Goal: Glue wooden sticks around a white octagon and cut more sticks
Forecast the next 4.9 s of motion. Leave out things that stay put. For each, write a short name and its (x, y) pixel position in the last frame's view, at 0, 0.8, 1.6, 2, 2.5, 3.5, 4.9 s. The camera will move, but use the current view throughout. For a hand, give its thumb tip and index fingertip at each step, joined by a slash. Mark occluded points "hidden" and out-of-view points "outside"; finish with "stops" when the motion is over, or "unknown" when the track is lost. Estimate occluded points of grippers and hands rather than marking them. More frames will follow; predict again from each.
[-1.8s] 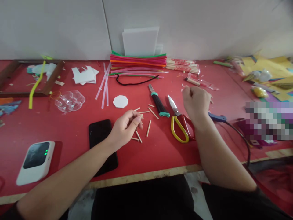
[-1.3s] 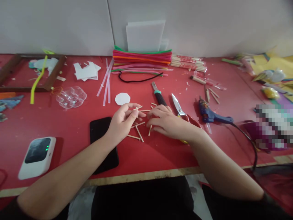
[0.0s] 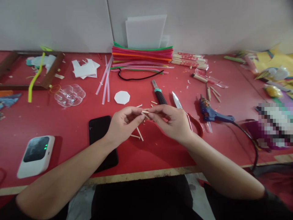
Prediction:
wooden stick: (146, 114) (144, 116) (145, 118) (146, 116) (148, 115) (135, 105) (138, 104)
left hand: (145, 116)/(144, 113) (147, 120)/(144, 115) (148, 122)/(146, 118) (147, 120)/(145, 118) (146, 117)/(142, 116) (143, 109)/(145, 114) (143, 111)/(145, 115)
right hand: (150, 115)/(147, 113) (151, 117)/(146, 117) (149, 121)/(150, 121) (149, 118)/(147, 116) (148, 116)/(147, 114) (147, 124)/(150, 108) (186, 127)/(190, 125)

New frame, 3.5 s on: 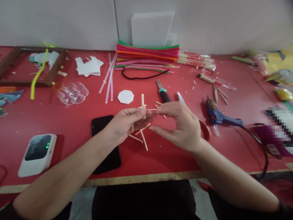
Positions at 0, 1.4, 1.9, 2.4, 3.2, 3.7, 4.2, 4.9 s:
scissors with yellow and red handles: (187, 111) (188, 117) hidden hidden (186, 151) (184, 153) (182, 154) (180, 149)
short wooden stick: (145, 112) (145, 114) (146, 117) (148, 125) (152, 129) (152, 131) (151, 131) (149, 130)
wooden stick: (143, 106) (143, 107) (147, 111) (150, 121) (154, 125) (154, 127) (154, 127) (152, 126)
left hand: (149, 109)/(150, 115) (149, 112)/(150, 116) (152, 116)/(153, 119) (157, 124)/(156, 127) (157, 135)/(159, 136) (157, 137)/(158, 136) (157, 136)/(159, 136) (154, 134)/(153, 136)
right hand: (153, 126)/(157, 110) (191, 130)/(196, 128) unknown

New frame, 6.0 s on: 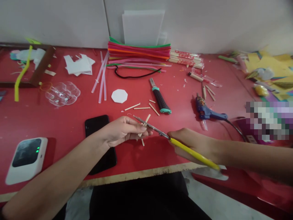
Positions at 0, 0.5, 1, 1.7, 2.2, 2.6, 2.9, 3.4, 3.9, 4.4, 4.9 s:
scissors with yellow and red handles: (173, 141) (178, 141) (183, 143) (182, 145) (182, 146) (180, 143) (177, 127) (178, 108) stops
short wooden stick: (142, 127) (145, 131) (147, 136) (148, 133) (149, 134) (148, 128) (147, 123) (144, 117) (148, 121) (145, 122) (143, 123)
wooden stick: (145, 123) (148, 126) (150, 130) (152, 128) (152, 129) (149, 127) (149, 123) (145, 117) (150, 121) (147, 122) (159, 117)
left hand: (149, 131)/(149, 132) (152, 133)/(151, 139) (153, 135)/(151, 144) (152, 133)/(151, 143) (153, 133)/(152, 143) (152, 128)/(149, 137) (153, 123)/(152, 132) (150, 119)/(152, 122) (151, 124)/(151, 126) (150, 125)/(148, 127) (150, 133)/(151, 131)
right hand: (176, 151)/(180, 150) (180, 150)/(181, 147) (185, 150)/(186, 147) (181, 151)/(183, 148) (183, 152)/(184, 150) (181, 152)/(185, 150) (174, 134)/(182, 137) (175, 119)/(186, 122) (171, 119)/(166, 115) (151, 119)/(146, 122) (158, 110)/(162, 110)

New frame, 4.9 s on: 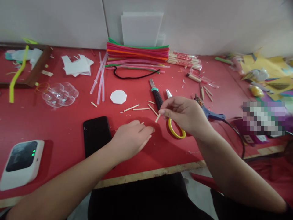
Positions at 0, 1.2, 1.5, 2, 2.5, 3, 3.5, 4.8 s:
short wooden stick: (142, 124) (138, 113) (137, 114) (141, 116) (143, 118) (142, 118) (141, 118) (138, 116)
wooden stick: (158, 118) (149, 134) stops
wooden stick: (153, 110) (153, 109) (147, 113) (146, 115) (147, 118) (147, 118) (147, 118) (142, 119)
left hand: (149, 134)/(150, 132) (141, 115)/(140, 108) (144, 116)/(141, 109) (146, 119)/(144, 117) (145, 120)/(145, 118) (144, 121)/(144, 119) (144, 121)/(145, 122) (144, 117)/(143, 119)
right hand: (157, 111)/(161, 111) (154, 112)/(156, 112) (150, 118)/(151, 118) (147, 119)/(146, 121) (151, 119)/(146, 117) (155, 117)/(149, 120) (153, 117)/(150, 118) (158, 106)/(155, 105)

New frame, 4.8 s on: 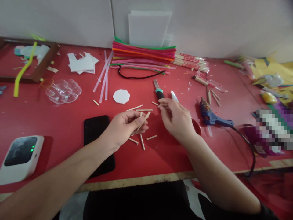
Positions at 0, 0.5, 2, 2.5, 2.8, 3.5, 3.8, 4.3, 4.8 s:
scissors with yellow and red handles: (183, 114) (183, 114) (183, 114) (183, 114) (183, 114) (183, 114) (183, 114) (181, 116) (207, 128)
short wooden stick: (141, 117) (141, 116) (145, 121) (146, 123) (146, 124) (145, 124) (141, 117) (146, 122) (147, 127)
wooden stick: (144, 120) (144, 120) (148, 122) (149, 120) (148, 121) (147, 122) (142, 113) (148, 119) (149, 122)
left hand: (147, 118)/(146, 120) (148, 116)/(149, 118) (153, 125)/(150, 125) (155, 128)/(152, 128) (154, 130)/(150, 127) (154, 128)/(149, 127) (149, 120)/(145, 121) (154, 126)/(150, 126) (155, 131)/(151, 131)
right hand: (162, 108)/(159, 107) (154, 113)/(150, 106) (145, 138)/(146, 106) (145, 131)/(146, 110) (144, 133)/(145, 112) (144, 131)/(143, 114) (160, 123)/(156, 114) (183, 130)/(186, 122) (195, 135)/(201, 134)

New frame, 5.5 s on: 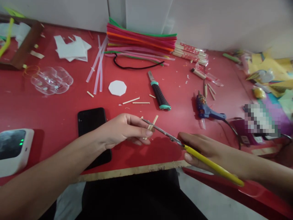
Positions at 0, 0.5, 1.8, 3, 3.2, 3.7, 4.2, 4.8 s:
scissors with yellow and red handles: (187, 149) (184, 145) (180, 144) (180, 133) (181, 134) (182, 134) (179, 132) (175, 131)
wooden stick: (152, 125) (151, 124) (151, 122) (155, 121) (158, 126) (158, 128) (155, 122) (152, 116)
left hand: (156, 135)/(153, 133) (152, 134)/(152, 131) (151, 132)/(151, 130) (155, 133)/(156, 131) (157, 138)/(160, 135) (158, 139)/(161, 140) (158, 135)/(156, 135) (152, 124)/(153, 122)
right hand: (180, 159)/(182, 154) (176, 156)/(184, 149) (180, 150)/(181, 149) (177, 134)/(178, 130) (180, 134)/(180, 129) (179, 132)/(179, 129) (175, 132)/(177, 129) (171, 131)/(175, 128)

